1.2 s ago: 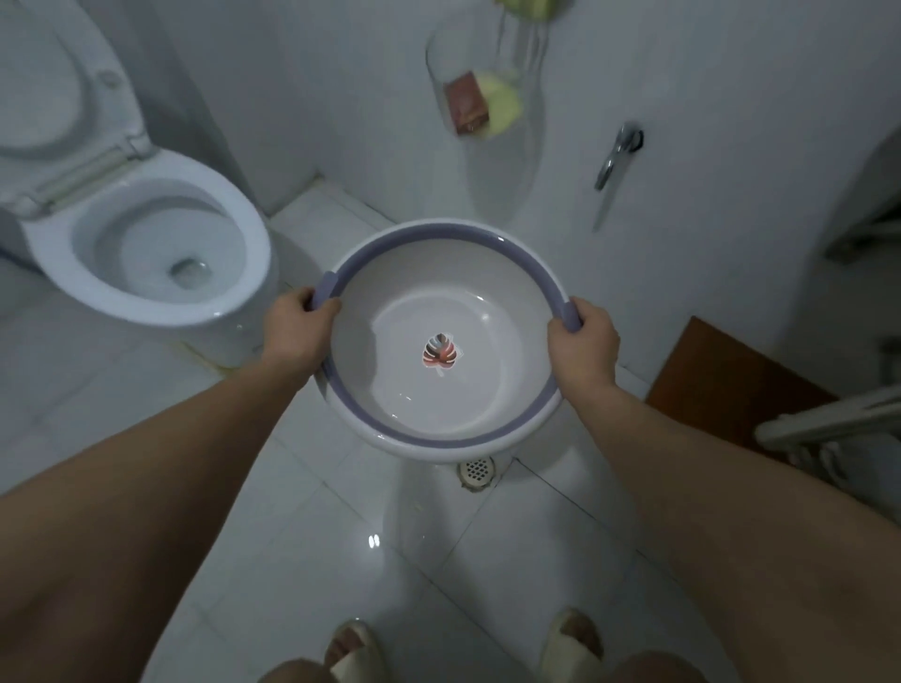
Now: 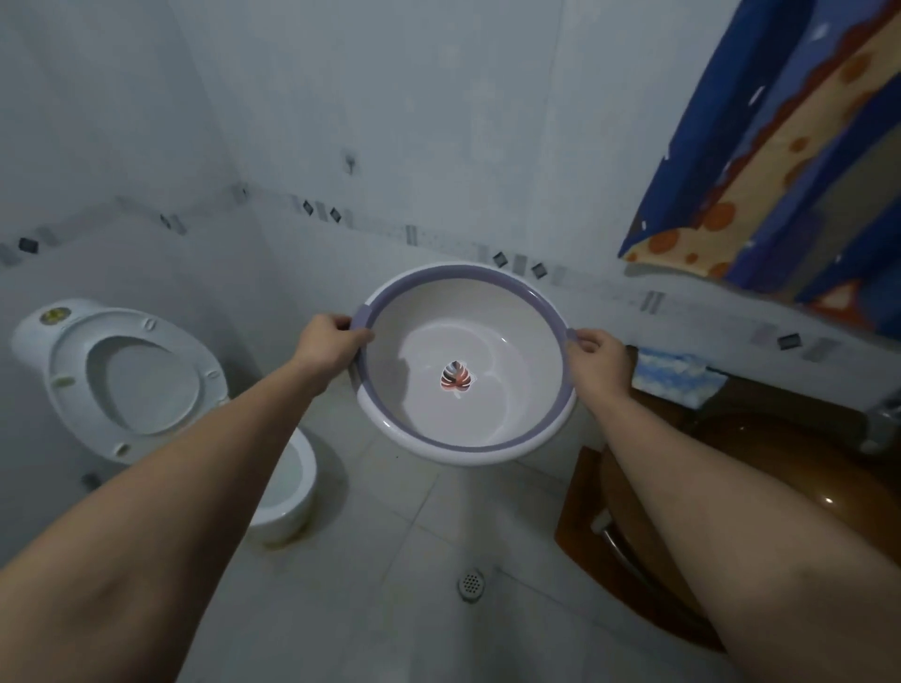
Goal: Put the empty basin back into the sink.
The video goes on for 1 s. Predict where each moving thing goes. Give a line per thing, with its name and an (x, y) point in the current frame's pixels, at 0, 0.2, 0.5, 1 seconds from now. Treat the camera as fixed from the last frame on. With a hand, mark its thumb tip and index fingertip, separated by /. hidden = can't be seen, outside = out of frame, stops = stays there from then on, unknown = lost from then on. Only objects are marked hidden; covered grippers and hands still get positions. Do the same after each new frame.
white plastic basin with purple rim: (465, 363) (532, 376) (654, 420) (766, 474)
left hand: (369, 337)/(370, 340) (443, 341)/(441, 342) (573, 367)/(571, 368) (690, 415)/(693, 407)
right hand: (572, 331)/(571, 336) (637, 356)/(636, 358) (767, 421)/(761, 422) (873, 499)/(877, 499)

